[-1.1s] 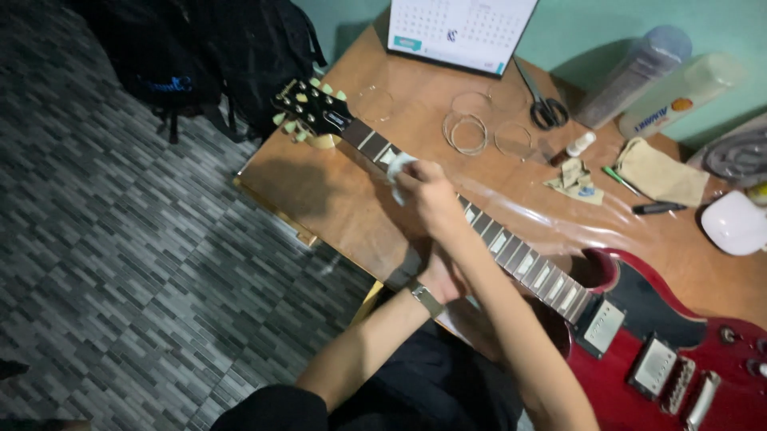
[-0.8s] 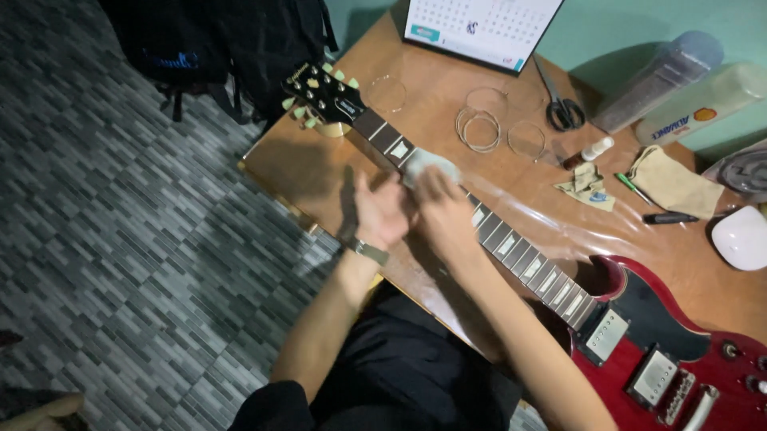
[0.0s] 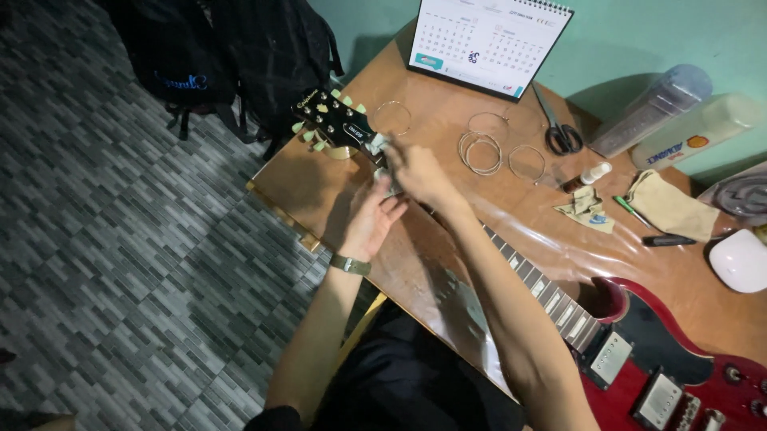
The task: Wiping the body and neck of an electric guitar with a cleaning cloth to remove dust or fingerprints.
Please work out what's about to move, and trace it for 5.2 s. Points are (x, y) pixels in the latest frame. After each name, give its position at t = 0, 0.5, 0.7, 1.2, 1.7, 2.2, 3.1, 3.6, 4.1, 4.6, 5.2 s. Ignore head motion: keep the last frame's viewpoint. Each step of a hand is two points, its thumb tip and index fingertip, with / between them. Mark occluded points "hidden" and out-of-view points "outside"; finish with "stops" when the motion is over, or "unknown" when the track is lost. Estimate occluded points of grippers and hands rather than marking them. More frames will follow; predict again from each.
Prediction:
light grey cleaning cloth: (383, 162) (388, 207) (397, 236) (382, 258) (362, 224) (402, 186) (367, 133) (359, 138) (366, 126) (359, 118) (344, 118)
left hand: (383, 174)/(392, 174) (397, 226)/(386, 218) (389, 241)/(382, 227) (398, 237)/(392, 243) (373, 212)/(355, 202) (410, 199)/(408, 188) (356, 101)/(367, 106) (335, 126)/(349, 126) (370, 113)/(343, 143) (365, 125)/(359, 131) (386, 126)/(383, 121)
right hand: (380, 155)/(384, 141) (398, 174)/(399, 153) (392, 217)/(393, 213) (412, 210)/(418, 231) (458, 250)/(470, 237) (542, 375)/(579, 354) (530, 382)/(570, 354) stops

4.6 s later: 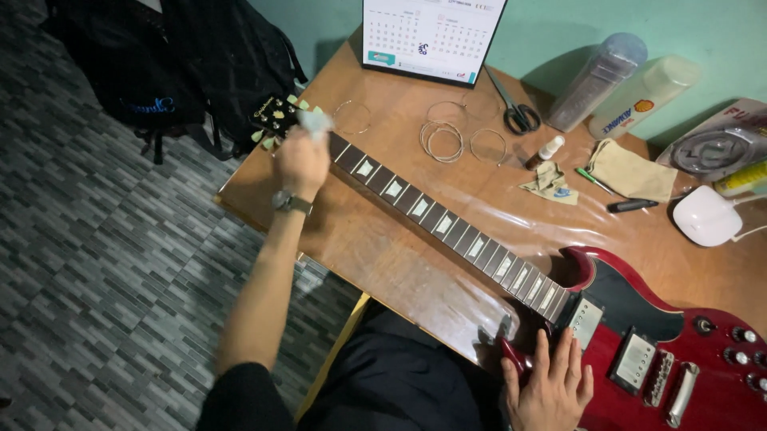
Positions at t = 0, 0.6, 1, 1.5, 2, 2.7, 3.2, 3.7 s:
light grey cleaning cloth: (314, 122) (298, 123) (302, 120) (302, 121) (300, 137) (298, 123) (271, 95) (282, 93)
left hand: (320, 129)/(316, 134) (341, 127)/(339, 122) (354, 134)/(331, 110) (362, 130)/(333, 116) (344, 152)/(316, 128) (351, 129)/(304, 113) (313, 87)/(268, 91) (288, 88)/(292, 87)

